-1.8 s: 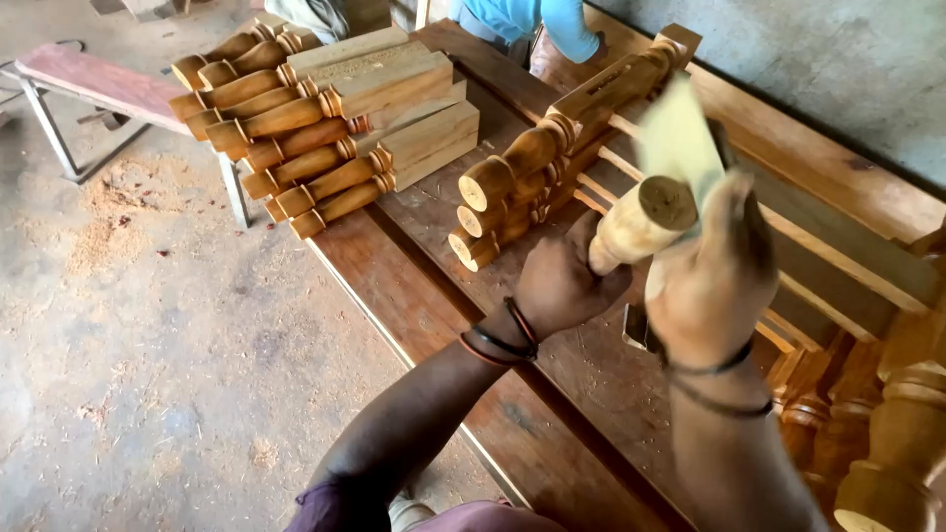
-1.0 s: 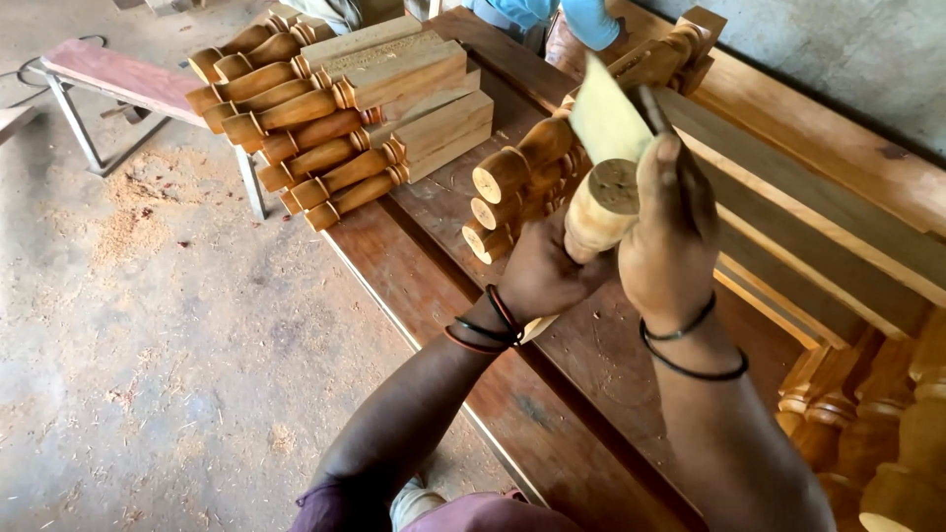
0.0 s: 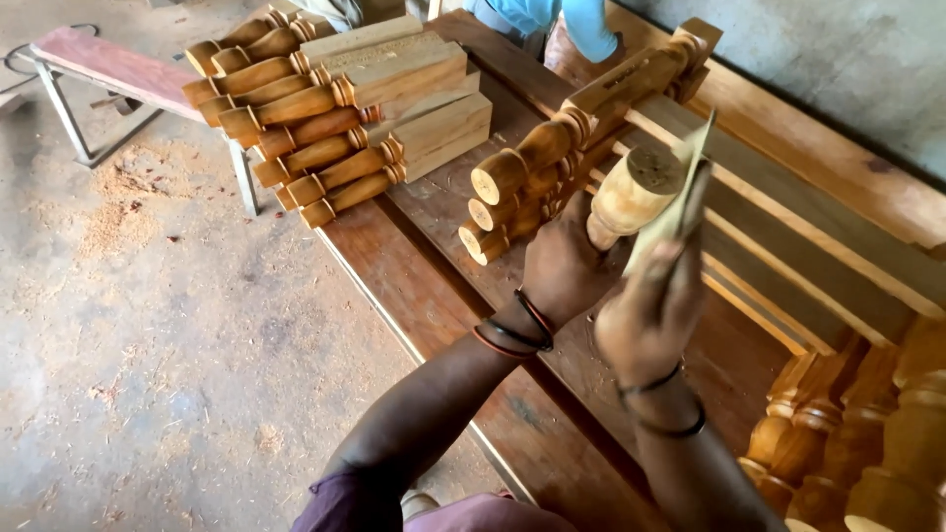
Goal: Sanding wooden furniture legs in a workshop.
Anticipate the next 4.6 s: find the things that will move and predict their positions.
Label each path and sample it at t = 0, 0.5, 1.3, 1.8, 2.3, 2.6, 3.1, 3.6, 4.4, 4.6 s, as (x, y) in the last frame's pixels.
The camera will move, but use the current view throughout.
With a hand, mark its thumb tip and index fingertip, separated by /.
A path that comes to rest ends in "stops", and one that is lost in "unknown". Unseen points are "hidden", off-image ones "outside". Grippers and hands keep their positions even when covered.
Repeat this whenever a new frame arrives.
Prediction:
pale turned wooden furniture leg: (606, 226) (621, 220) (601, 225) (605, 220) (592, 226) (583, 234) (534, 235) (473, 237) (411, 227) (395, 207)
folded sandpaper sheet: (676, 195) (695, 187) (689, 145) (676, 154) (709, 177) (664, 281) (625, 355) (596, 375) (466, 259) (457, 252)
left hand: (631, 241)/(598, 199) (645, 234)/(606, 203) (630, 241)/(623, 171) (628, 224)/(603, 179) (642, 223)/(607, 174) (629, 214)/(620, 169) (524, 195)/(550, 159) (511, 238)/(510, 235) (451, 219)/(442, 230) (432, 191)/(416, 201)
right hand: (667, 238)/(683, 191) (675, 263)/(707, 212) (642, 238)/(667, 205) (669, 203)/(699, 145) (730, 236)/(760, 192) (684, 313)/(706, 283) (679, 357)/(651, 347) (650, 365)/(615, 359) (445, 300)/(451, 258) (438, 298)/(440, 258)

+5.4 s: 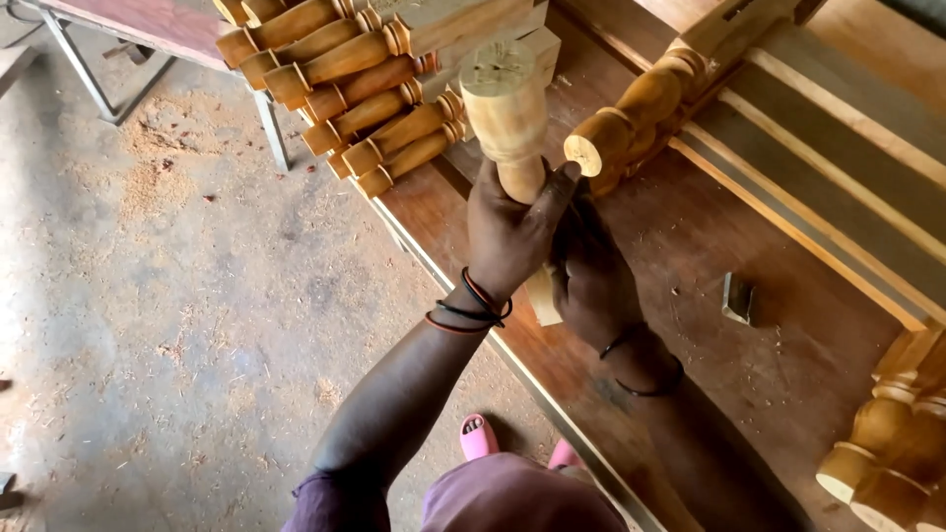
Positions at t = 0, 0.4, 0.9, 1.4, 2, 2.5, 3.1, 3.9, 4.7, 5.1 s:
pale turned wooden furniture leg: (523, 185) (504, 168) (516, 179) (517, 182) (509, 181) (472, 177) (481, 180) (481, 197) (443, 207) (456, 207)
folded sandpaper sheet: (576, 219) (564, 224) (570, 209) (570, 203) (562, 204) (543, 222) (547, 222) (557, 221) (524, 232) (529, 225)
left hand: (572, 170)/(542, 163) (546, 155)/(528, 161) (554, 180)/(539, 171) (555, 181)/(539, 173) (550, 185)/(532, 170) (507, 163)/(496, 160) (511, 171)/(505, 167) (509, 177)/(496, 153) (465, 188)/(470, 180) (490, 184)/(485, 180)
right hand: (546, 254)/(552, 208) (544, 269)/(549, 216) (543, 262)/(547, 217) (543, 255)/(541, 209) (543, 248)/(543, 202) (532, 271)/(530, 218) (528, 273)/(527, 227) (550, 246)/(546, 212) (534, 261)/(528, 221) (516, 274)/(522, 240)

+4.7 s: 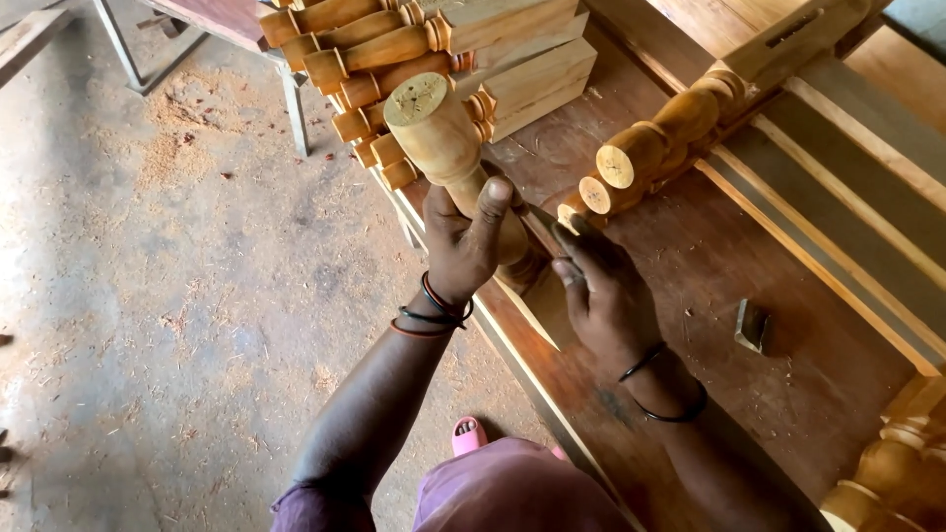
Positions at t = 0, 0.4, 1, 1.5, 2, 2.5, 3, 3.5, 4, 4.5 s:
pale turned wooden furniture leg: (476, 202) (490, 203) (517, 190) (532, 201) (559, 191) (623, 226) (592, 218) (571, 209) (557, 209) (514, 209)
folded sandpaper sheet: (550, 236) (557, 230) (580, 220) (589, 218) (617, 215) (655, 245) (638, 234) (626, 227) (613, 239) (592, 229)
left hand: (502, 185)/(505, 178) (526, 184)/(520, 180) (557, 170)/(544, 159) (575, 192)/(566, 184) (603, 182)/(606, 191) (660, 229)/(655, 211) (628, 215)/(626, 211) (610, 208)/(606, 213) (588, 207)/(586, 210) (545, 194)/(539, 193)
right hand: (557, 267)/(555, 225) (539, 277)/(548, 244) (556, 277)/(557, 243) (561, 277)/(564, 237) (590, 268)/(589, 234) (632, 292)/(636, 246) (622, 284)/(619, 246) (611, 274)/(605, 240) (603, 283)/(602, 237) (606, 273)/(594, 232)

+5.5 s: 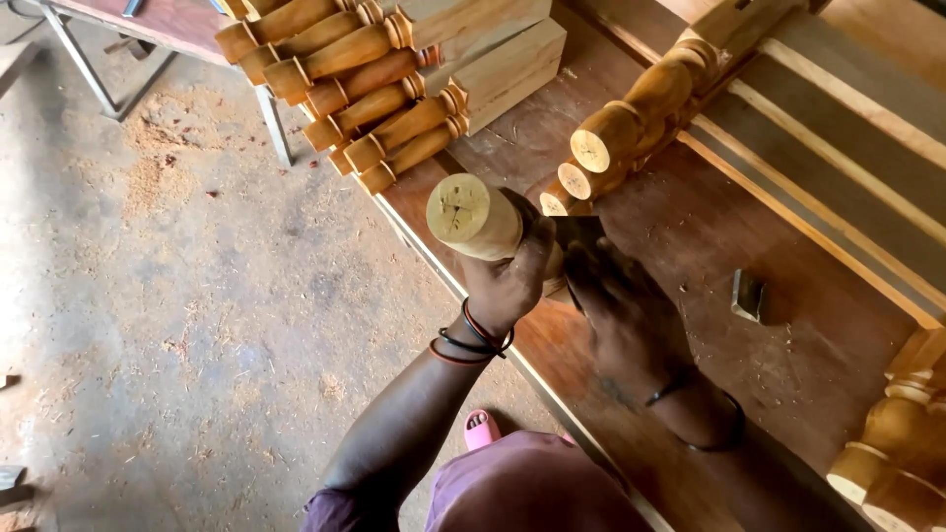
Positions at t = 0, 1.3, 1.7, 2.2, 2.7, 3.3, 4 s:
pale turned wooden furniture leg: (504, 242) (566, 216) (544, 218) (548, 229) (502, 267) (525, 291) (628, 308)
folded sandpaper sheet: (578, 244) (637, 226) (625, 233) (619, 208) (614, 233) (611, 265) (673, 276)
left hand: (547, 226)/(534, 216) (599, 210)/(597, 197) (579, 214)/(574, 203) (580, 228)/(582, 201) (517, 262)/(502, 256) (584, 293)/(561, 280) (681, 306)/(658, 295)
right hand: (590, 300)/(573, 252) (630, 281)/(623, 232) (617, 282)/(612, 240) (625, 254)/(611, 211) (642, 273)/(635, 240) (605, 299)/(641, 248) (655, 289)/(689, 270)

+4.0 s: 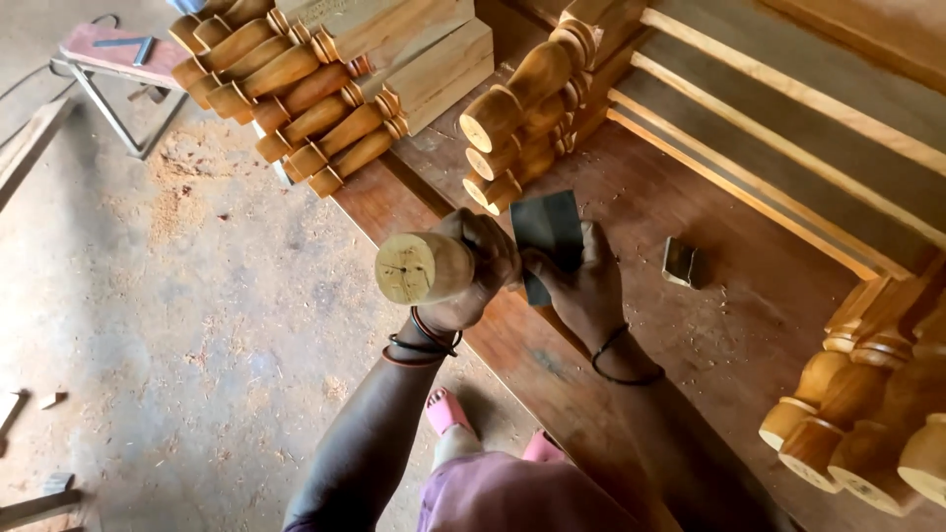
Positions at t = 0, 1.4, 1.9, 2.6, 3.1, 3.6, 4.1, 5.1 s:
pale turned wooden furniture leg: (455, 266) (444, 220) (421, 212) (433, 225) (459, 231) (443, 221) (460, 235) (454, 253)
folded sandpaper sheet: (547, 241) (526, 188) (527, 221) (548, 242) (549, 206) (550, 233) (550, 211) (547, 226)
left hand: (506, 259)/(481, 251) (490, 219)/(472, 215) (479, 214)/(459, 203) (481, 230)/(471, 218) (514, 231)/(508, 229) (490, 219)/(479, 211) (514, 236)/(510, 230) (510, 249)/(500, 215)
right hand: (531, 255)/(562, 233) (514, 211)/(545, 181) (510, 240)/(535, 213) (529, 250)/(558, 228) (532, 223)/(559, 205) (533, 244)/(563, 222) (531, 230)/(560, 211) (531, 239)/(562, 221)

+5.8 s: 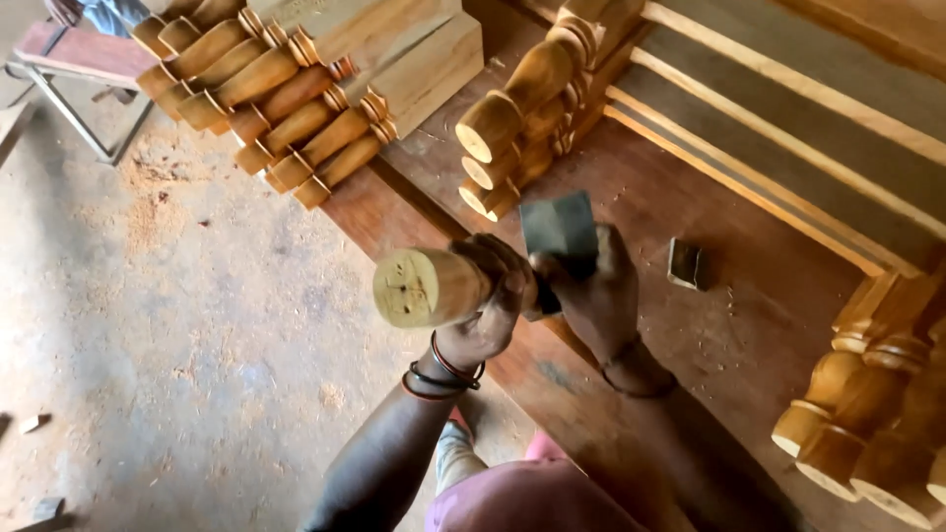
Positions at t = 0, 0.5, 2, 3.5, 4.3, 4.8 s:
pale turned wooden furniture leg: (458, 284) (464, 265) (452, 272) (455, 316) (469, 325) (497, 313)
folded sandpaper sheet: (559, 244) (568, 259) (564, 267) (548, 252) (570, 276) (627, 210)
left hand: (523, 284)/(521, 279) (520, 256)/(513, 254) (505, 265)/(496, 245) (511, 319)/(498, 301) (521, 316)/(503, 292) (529, 329)/(514, 286)
right hand: (534, 256)/(567, 239) (549, 271)/(583, 250) (541, 278)/(571, 255) (534, 270)/(566, 246) (549, 296)/(579, 268) (601, 221)/(630, 200)

